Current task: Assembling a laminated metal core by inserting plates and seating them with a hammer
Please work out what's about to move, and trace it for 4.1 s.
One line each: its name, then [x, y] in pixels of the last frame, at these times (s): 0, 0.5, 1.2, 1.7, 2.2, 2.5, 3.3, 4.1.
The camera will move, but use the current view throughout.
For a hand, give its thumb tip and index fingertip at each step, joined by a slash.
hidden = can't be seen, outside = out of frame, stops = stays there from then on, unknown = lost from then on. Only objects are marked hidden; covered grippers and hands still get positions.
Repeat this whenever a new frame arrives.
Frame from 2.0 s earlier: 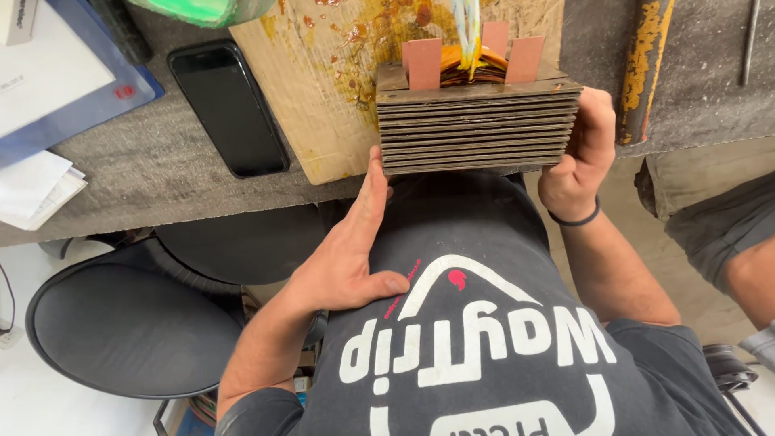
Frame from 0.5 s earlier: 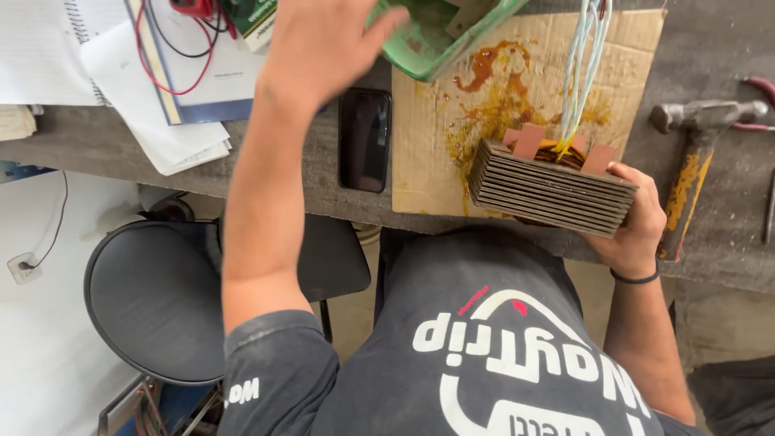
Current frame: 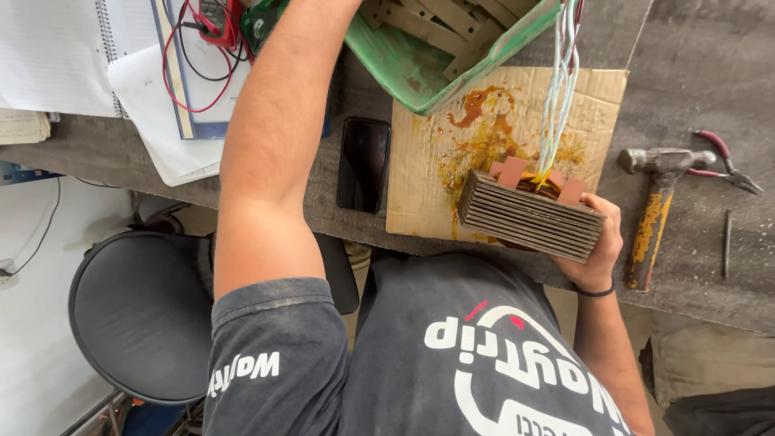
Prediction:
right hand: [540, 250]/[587, 197] [570, 256]/[595, 202] [559, 262]/[562, 259] [554, 265]/[557, 262] [550, 262]/[549, 262] [550, 257]/[540, 259] [555, 268]/[549, 264] [585, 266]/[591, 209]

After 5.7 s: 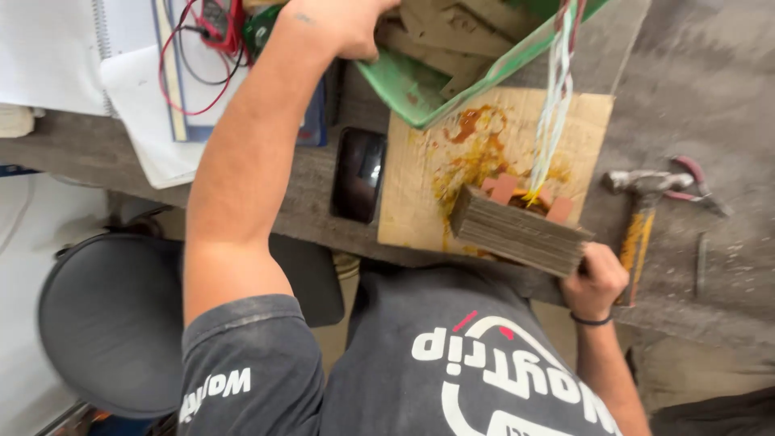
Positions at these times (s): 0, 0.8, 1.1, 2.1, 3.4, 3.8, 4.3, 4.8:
thin metal lamination strip: hidden hidden hidden [515, 221] [516, 262] [514, 262] hidden hidden
left hand: [379, 61]/[399, 6] [383, 20]/[394, 18] outside [466, 212]/[453, 205] [456, 249]/[472, 245] [453, 259]/[456, 223] [445, 313]/[448, 233] [439, 301]/[447, 240]
right hand: [576, 253]/[574, 250] [578, 246]/[572, 242] [574, 243]/[575, 239] [610, 283]/[628, 250] [560, 287]/[561, 275] [562, 298]/[583, 272] [556, 306]/[564, 283] [551, 307]/[565, 289]

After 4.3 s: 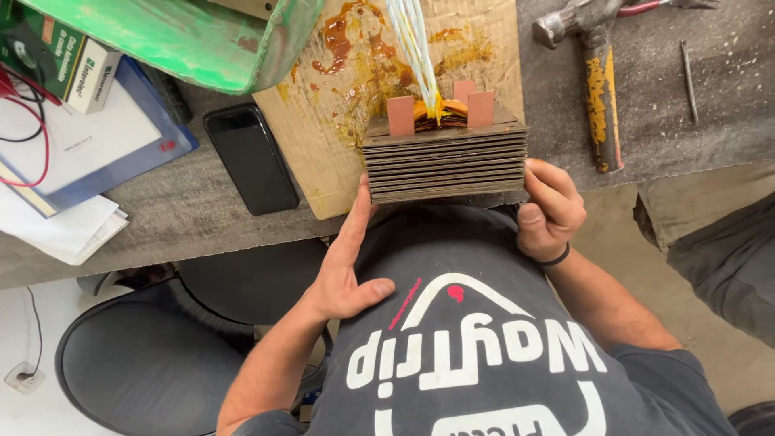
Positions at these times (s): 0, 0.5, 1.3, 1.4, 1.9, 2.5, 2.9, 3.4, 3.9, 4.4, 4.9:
thin metal lamination strip: hidden hidden hidden hidden hidden [418, 199] [594, 159] [495, 203] [464, 197] [454, 194] [438, 192]
left hand: [395, 280]/[364, 188] [386, 268]/[367, 195] [19, 162]/[38, 148] [21, 145]/[53, 141] [322, 181]/[309, 183] [367, 205]/[380, 180] [371, 219]/[382, 212] [387, 191]/[403, 186] [387, 197]/[398, 191] [385, 187]/[404, 197] [380, 192]/[380, 200]
right hand: [524, 207]/[527, 176] [522, 208]/[533, 179] [546, 131]/[546, 119] [548, 130]/[547, 118] [583, 176]/[584, 183] [467, 192]/[472, 182] [598, 176]/[632, 167] [541, 205]/[544, 199] [526, 197]/[529, 196] [507, 188]/[509, 191] [489, 190]/[494, 182]

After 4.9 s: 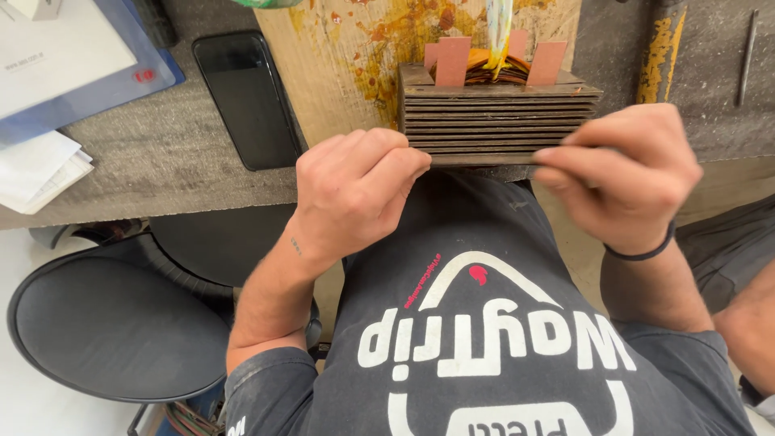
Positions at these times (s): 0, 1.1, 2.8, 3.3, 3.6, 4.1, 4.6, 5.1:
left hand: [419, 152]/[416, 162] [418, 158]/[396, 80] [366, 152]/[372, 106] unknown
right hand: [544, 161]/[547, 152] [570, 157]/[592, 64] [597, 149]/[578, 53] [592, 79]/[582, 51] [596, 73]/[586, 48] [586, 59]/[575, 50] stops

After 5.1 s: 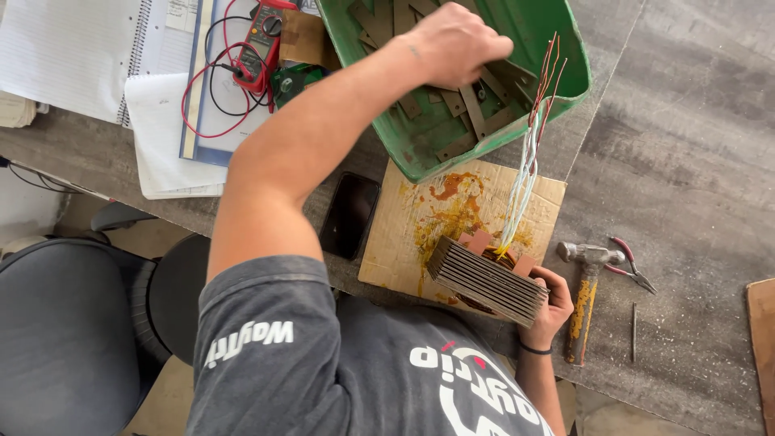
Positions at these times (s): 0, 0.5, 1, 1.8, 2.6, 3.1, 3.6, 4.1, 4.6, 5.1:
small bunch of metal lamination strips: [470, 102] [408, 145] [413, 292] [392, 283] [359, 259] [339, 229] [309, 199] [371, 262] [401, 323] [389, 304]
left hand: [475, 56]/[481, 57] [413, 138]/[408, 135] [428, 304]/[437, 304] [394, 281]/[408, 275] [349, 257]/[373, 299] [326, 220]/[355, 249] [302, 188]/[326, 212] [351, 289]/[385, 252] [415, 343]/[423, 328] [400, 307]/[412, 286]
right hand: [541, 278]/[535, 270] [557, 284]/[551, 274] [439, 328]/[442, 321] [387, 311]/[412, 269] [351, 249]/[380, 198] [373, 100]/[380, 94] [409, 95]/[421, 85] [401, 285]/[397, 277] [412, 297]/[413, 298] [402, 336]/[398, 318]

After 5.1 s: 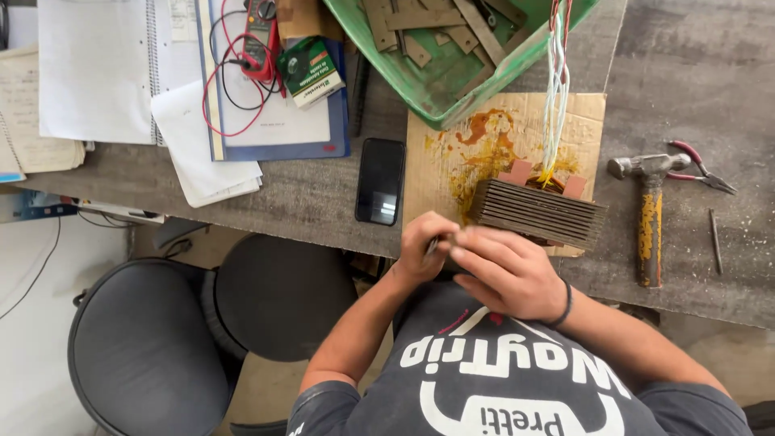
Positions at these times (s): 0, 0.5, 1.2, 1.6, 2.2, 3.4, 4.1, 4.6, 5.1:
small bunch of metal lamination strips: [438, 246] [478, 246] [532, 245] [531, 225] [526, 230] [529, 230] [539, 220] [540, 217] [530, 220]
left hand: [450, 248]/[458, 228] [465, 251]/[456, 247] [475, 234]/[477, 223] [487, 214]/[490, 210] [478, 213]/[484, 213] [476, 201]/[485, 209] [482, 200]/[489, 206] [484, 215]/[479, 202] [481, 212]/[478, 197]
right hand: [457, 273]/[449, 253] [437, 257]/[423, 242] [579, 273]/[572, 259] [575, 239]/[570, 229] [573, 243]/[571, 236] [580, 257]/[580, 244] [541, 215]/[540, 217] [515, 211]/[506, 210] [516, 217]/[509, 216]

